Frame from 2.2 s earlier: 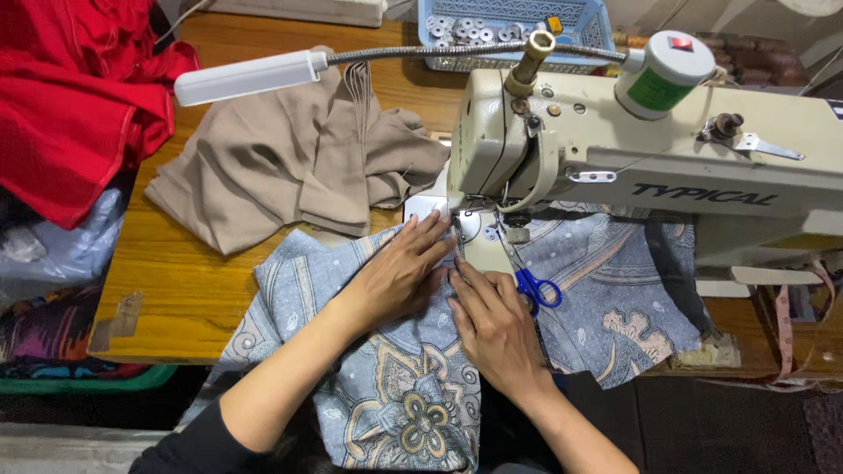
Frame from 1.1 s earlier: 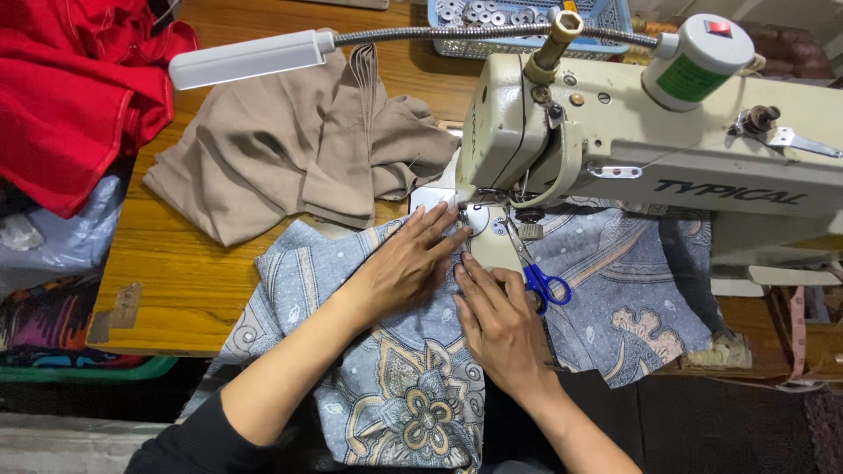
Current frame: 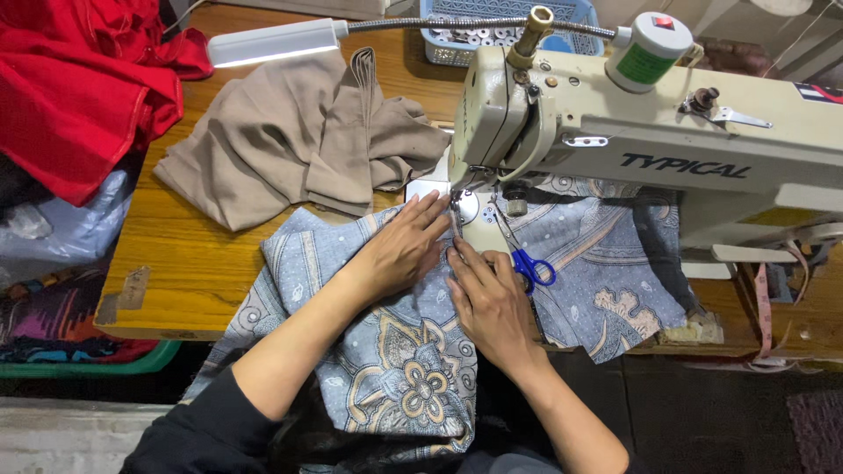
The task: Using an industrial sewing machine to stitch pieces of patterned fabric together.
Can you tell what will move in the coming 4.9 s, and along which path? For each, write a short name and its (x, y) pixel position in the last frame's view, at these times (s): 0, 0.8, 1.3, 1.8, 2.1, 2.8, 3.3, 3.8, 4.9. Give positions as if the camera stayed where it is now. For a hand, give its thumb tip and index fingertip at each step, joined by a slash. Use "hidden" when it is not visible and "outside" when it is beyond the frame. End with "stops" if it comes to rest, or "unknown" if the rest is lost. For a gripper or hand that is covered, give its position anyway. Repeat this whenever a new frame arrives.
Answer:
blue patterned fabric garment piece: (369, 320) (365, 314) (365, 310) (365, 308) (367, 318) (348, 316) (345, 311) (347, 307) (352, 306)
left hand: (442, 247)/(458, 218) (438, 243)/(453, 219) (436, 232)/(447, 211) (418, 224)/(425, 205) (368, 276)/(330, 248) (440, 301)/(452, 257) (433, 297)/(459, 257) (436, 280)/(445, 237) (435, 227)/(444, 184)
right hand: (449, 279)/(447, 252) (445, 278)/(442, 250) (443, 273)/(447, 255) (444, 279)/(456, 257) (449, 320)/(466, 324) (460, 350)/(450, 344) (457, 347)/(444, 342) (460, 335)/(441, 329) (458, 318)/(436, 307)

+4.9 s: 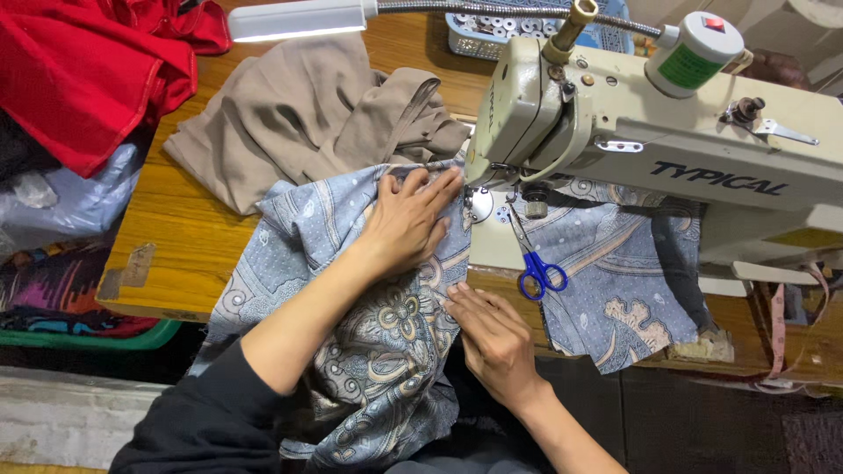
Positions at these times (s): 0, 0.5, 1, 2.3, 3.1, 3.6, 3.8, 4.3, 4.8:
blue patterned fabric garment piece: (358, 296) (362, 290) (362, 285) (351, 316) (353, 302) (352, 290) stops
left hand: (448, 220)/(460, 177) (451, 206)/(464, 173) (449, 197)/(465, 167) (410, 362)/(397, 379) (415, 344)/(431, 330) (410, 360)/(451, 296) (404, 358)/(462, 298) (430, 346)/(459, 294) (430, 346)/(460, 286)
right hand: (467, 316)/(445, 303) (462, 308)/(444, 293) (461, 299)/(446, 290) (452, 322)/(451, 314) (452, 357)/(444, 359) (458, 363)/(443, 358) (457, 356)/(444, 354) (453, 349)/(442, 344) (454, 342)/(444, 338)

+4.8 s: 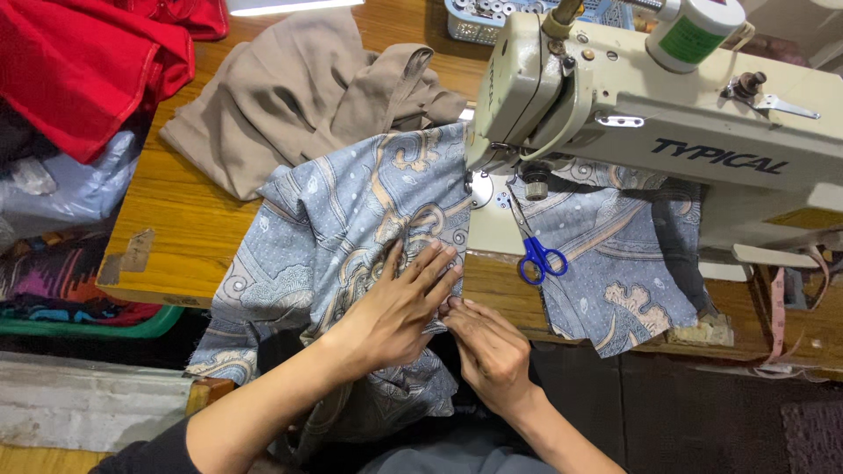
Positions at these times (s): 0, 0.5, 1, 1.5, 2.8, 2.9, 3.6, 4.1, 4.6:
blue patterned fabric garment piece: (349, 269) (349, 268) (350, 267) (351, 267) (352, 266) (353, 265) (360, 273) (361, 276) (373, 277)
left hand: (430, 331)/(460, 270) (438, 322)/(466, 264) (427, 308)/(463, 257) (433, 291)/(459, 246) (438, 276)/(455, 235) (439, 271)/(458, 233) (361, 358)/(358, 356) (350, 377)/(356, 364) (505, 373)/(473, 377)
right hand: (454, 324)/(443, 321) (459, 314)/(448, 311) (458, 306)/(450, 302) (459, 295)/(453, 294) (460, 273)/(454, 271) (460, 270)/(454, 270) (460, 276)/(459, 273) (454, 289)/(454, 287) (464, 329)/(459, 302)

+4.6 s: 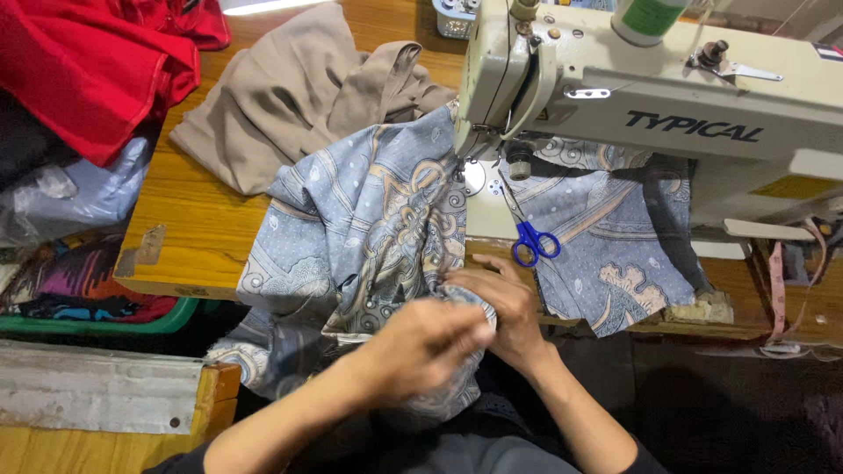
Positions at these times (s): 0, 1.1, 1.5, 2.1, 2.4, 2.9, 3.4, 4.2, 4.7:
blue patterned fabric garment piece: (365, 257) (353, 244) stops
left hand: (489, 338)/(461, 345) (419, 274)/(452, 226) (426, 265)/(455, 230) (421, 257)/(455, 222) (417, 253)/(454, 218) (426, 242)/(458, 208) (438, 232)/(450, 191) (439, 210)/(451, 168) (436, 197)/(453, 157)
right hand: (455, 305)/(451, 281) (446, 304)/(432, 299) (446, 301)/(429, 297) (451, 292)/(432, 289) (454, 291)/(435, 285) (454, 281)/(438, 278) (460, 275)/(439, 271) (453, 262)/(439, 255) (445, 258)/(435, 249)

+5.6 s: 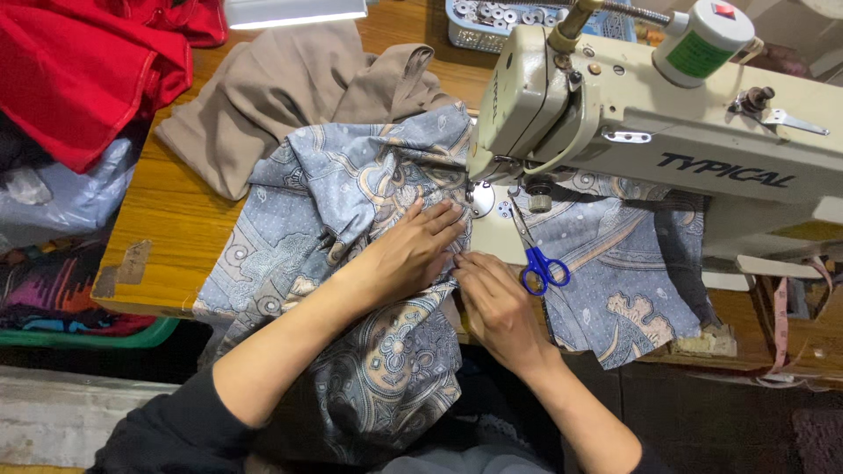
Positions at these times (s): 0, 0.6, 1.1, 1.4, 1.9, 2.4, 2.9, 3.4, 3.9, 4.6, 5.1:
left hand: (449, 255)/(466, 225) (455, 261)/(457, 250) (432, 316)/(410, 317) (379, 357)/(357, 355) (426, 349)/(405, 356) (435, 384)/(422, 390) (435, 354)/(452, 286) (429, 328)/(457, 281) (443, 338)/(455, 273) (454, 333)/(455, 259) (460, 328)/(460, 245)
right hand: (456, 281)/(450, 276) (458, 276)/(455, 273) (460, 270)/(454, 265) (465, 265)/(455, 255) (452, 305)/(439, 298) (494, 335)/(460, 321) (469, 345)/(454, 344) (467, 336)/(450, 334) (456, 330)/(449, 326) (458, 313)/(450, 309) (456, 301)/(449, 299)

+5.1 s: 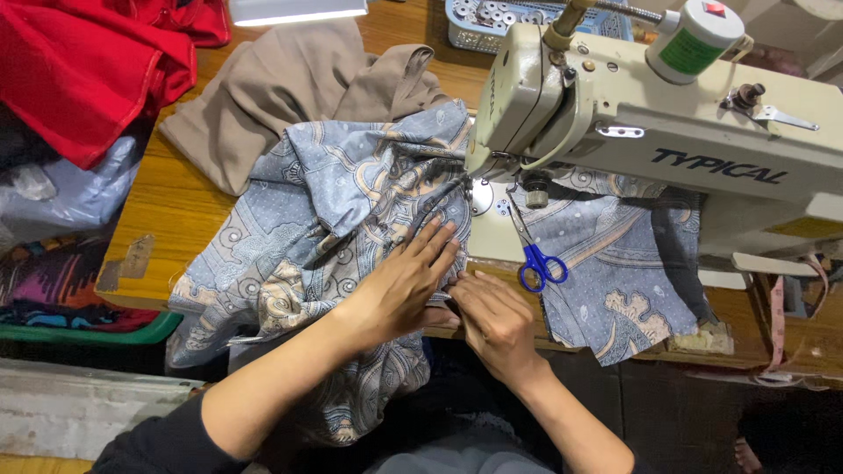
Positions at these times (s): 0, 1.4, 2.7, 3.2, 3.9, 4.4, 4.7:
left hand: (458, 323)/(457, 241) (384, 339)/(359, 355) (449, 395)/(436, 393) (438, 283)/(425, 278) (446, 271)/(454, 246) (428, 313)/(466, 267) (426, 304)/(465, 270)
right hand: (454, 295)/(447, 294) (452, 302)/(454, 300) (459, 356)/(448, 344) (470, 355)/(460, 346) (471, 354)/(453, 345) (466, 352)/(451, 346) (462, 347)/(450, 343)

